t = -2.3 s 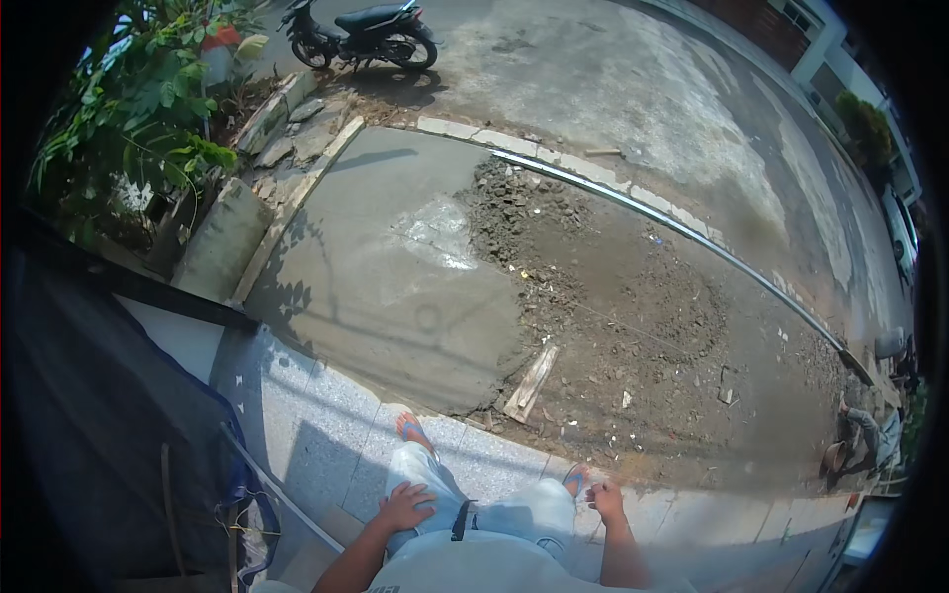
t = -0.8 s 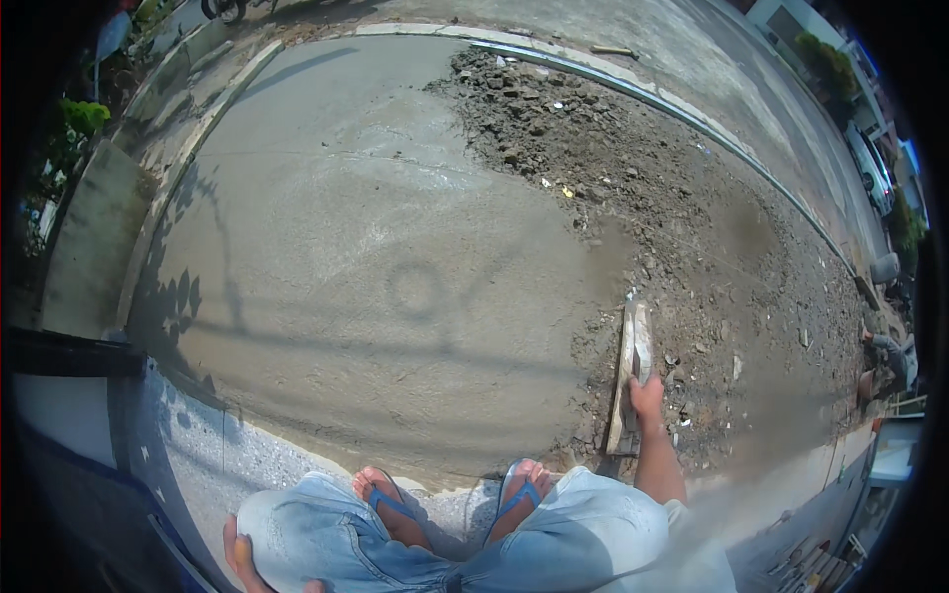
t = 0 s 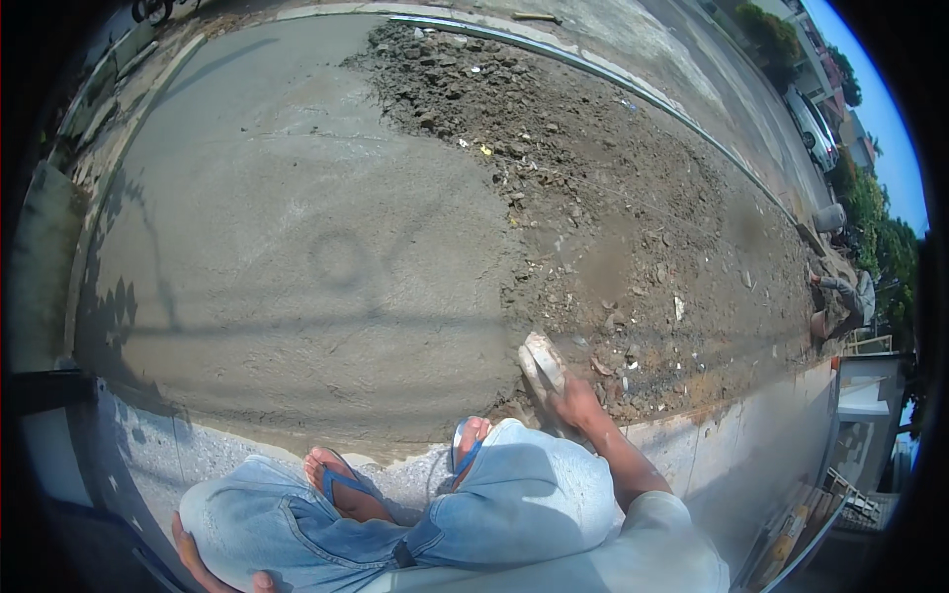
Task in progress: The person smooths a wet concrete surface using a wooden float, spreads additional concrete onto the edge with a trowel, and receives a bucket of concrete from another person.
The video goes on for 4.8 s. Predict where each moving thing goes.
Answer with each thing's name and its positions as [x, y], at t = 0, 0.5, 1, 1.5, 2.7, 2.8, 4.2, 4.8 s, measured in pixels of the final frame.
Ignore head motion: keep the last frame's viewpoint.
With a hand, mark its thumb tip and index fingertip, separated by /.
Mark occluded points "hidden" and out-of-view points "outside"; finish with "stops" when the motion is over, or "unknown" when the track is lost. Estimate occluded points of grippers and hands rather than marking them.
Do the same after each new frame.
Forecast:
wooden concrete float: [552, 385] [537, 379] [516, 218] [435, 154] [296, 163] [284, 168] [238, 208] [493, 256]
left hand: [290, 587]/[179, 516] [186, 454]/[165, 432] [169, 405]/[157, 412] [166, 411]/[156, 414] [147, 409]/[142, 419] stops
right hand: [554, 390]/[565, 375] [548, 365]/[550, 366] [500, 145]/[497, 168] [406, 137]/[434, 134] [288, 145]/[304, 142] [274, 151]/[290, 143] [243, 198]/[261, 188] [503, 254]/[520, 254]

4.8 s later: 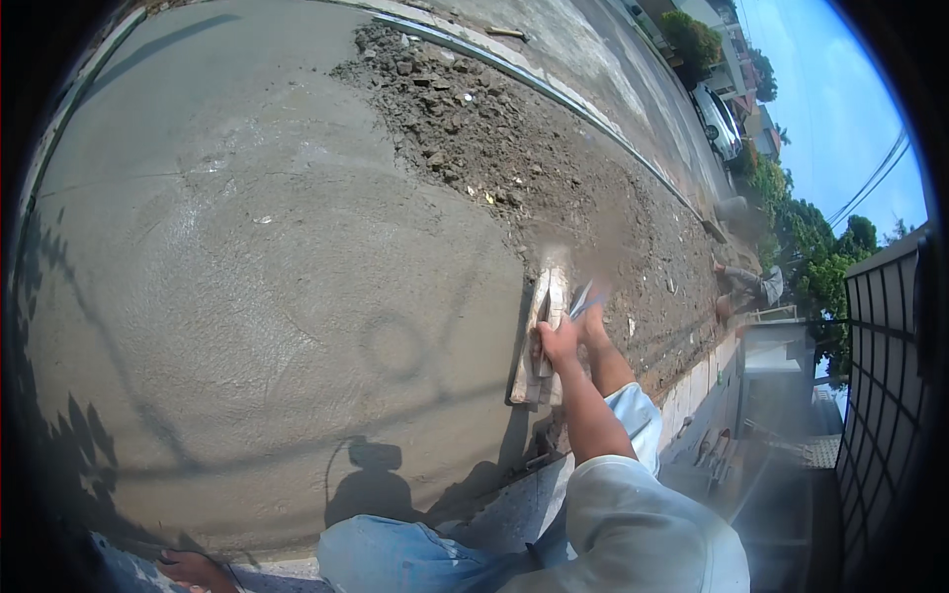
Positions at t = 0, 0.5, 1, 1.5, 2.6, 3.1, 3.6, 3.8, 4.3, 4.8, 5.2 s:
wooden concrete float: [544, 331] [541, 352] [521, 344] [505, 300] [371, 203] [176, 254] [381, 175] [425, 209] [252, 172] [157, 229] [323, 157]
right hand: [536, 319]/[545, 315] [535, 342]/[544, 334] [518, 335]/[518, 337] [514, 274]/[507, 277] [376, 168]/[383, 178] [166, 232]/[181, 211] [375, 161]/[395, 153] [421, 172]/[441, 178] [244, 141]/[262, 146] [148, 211]/[160, 193] [314, 137]/[332, 130]

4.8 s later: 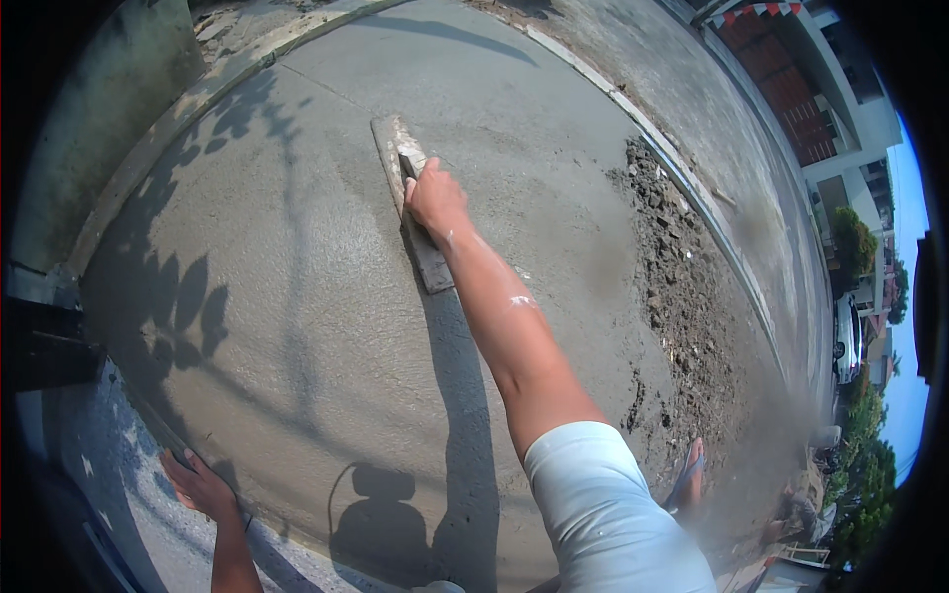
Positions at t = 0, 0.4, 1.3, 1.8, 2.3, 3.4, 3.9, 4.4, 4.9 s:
wooden concrete float: [412, 202] [584, 250] [580, 240] [515, 190] [413, 154] [374, 214] [599, 320] [630, 404] [558, 278]
right hand: [415, 179]/[434, 173] [587, 228]/[602, 231] [597, 209]/[603, 226] [529, 155]/[539, 169] [414, 120]/[440, 125] [375, 196]/[390, 187] [607, 294]/[625, 296] [650, 381]/[646, 395] [578, 244]/[576, 258]

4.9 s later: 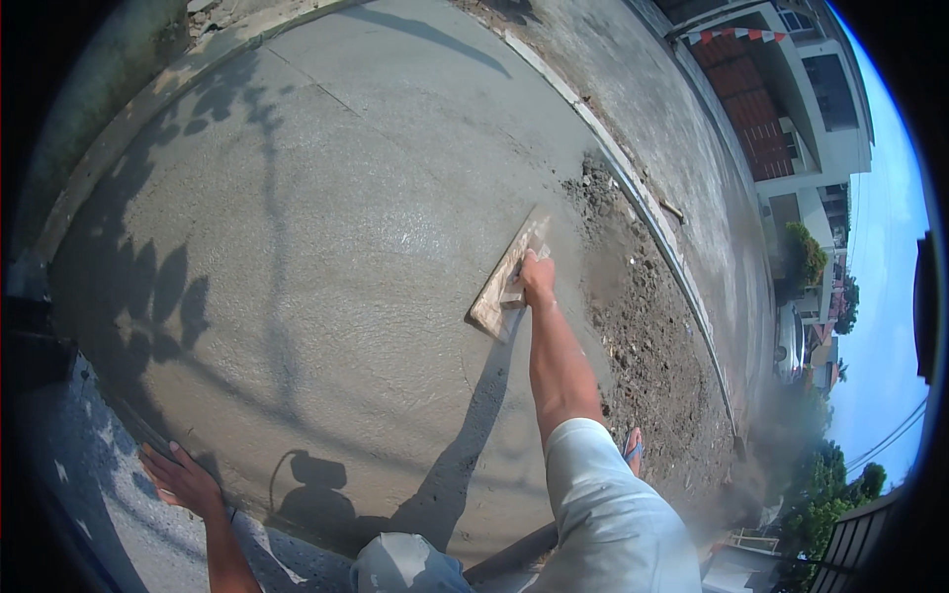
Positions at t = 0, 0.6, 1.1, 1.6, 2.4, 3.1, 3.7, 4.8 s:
wooden concrete float: [510, 277] [379, 185] [231, 191] [169, 276] [299, 448] [226, 360] [213, 376] [339, 398]
right hand: [531, 248]/[528, 260] [384, 148]/[409, 155] [212, 159]/[240, 150] [155, 259]/[169, 234] [321, 450]/[316, 429] [264, 349]/[255, 319] [227, 360]/[214, 342] [386, 437]/[382, 402]

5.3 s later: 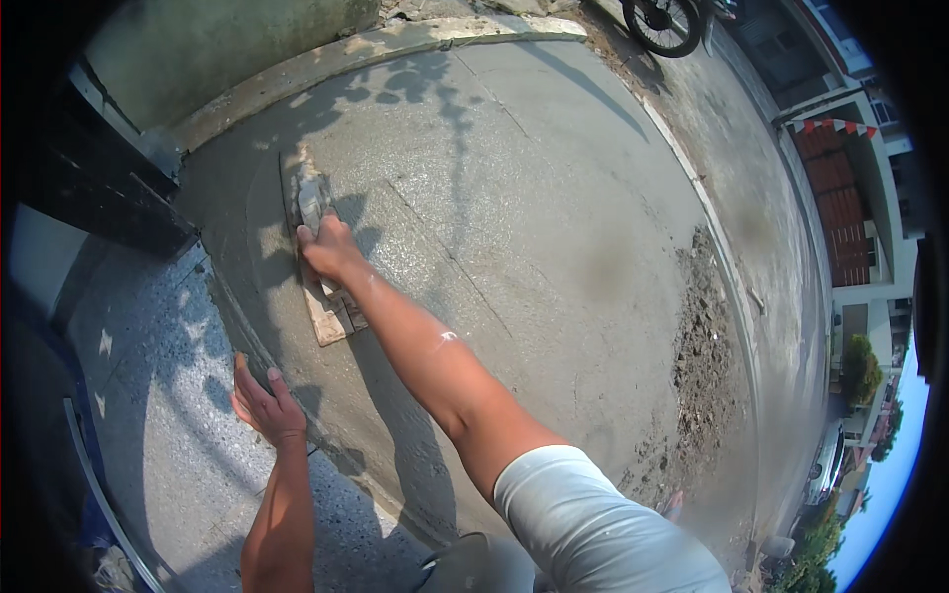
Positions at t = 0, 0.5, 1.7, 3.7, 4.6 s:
wooden concrete float: [320, 248] [500, 253] [513, 264] [495, 145] [554, 185]
right hand: [299, 227]/[322, 221] [509, 231]/[515, 238] [529, 238]/[531, 238] [484, 133]/[501, 136] [551, 174]/[567, 168]

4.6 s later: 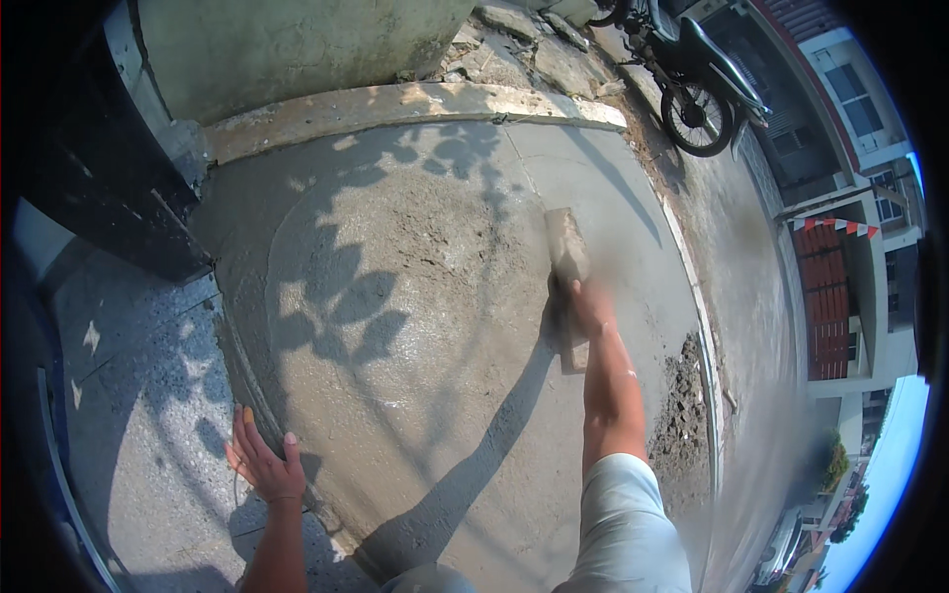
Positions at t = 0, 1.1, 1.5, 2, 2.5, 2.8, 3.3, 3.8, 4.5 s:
wooden concrete float: [571, 289] [482, 225] [413, 239] [513, 227] [590, 327] [606, 397] [605, 512] [588, 423] [393, 269]
right hand: [571, 279]/[587, 274] [506, 196]/[516, 203] [419, 222]/[434, 211] [518, 208]/[529, 204] [600, 313]/[612, 315] [621, 376]/[632, 382] [620, 499]/[621, 507] [610, 405]/[603, 411] [388, 244]/[409, 240]

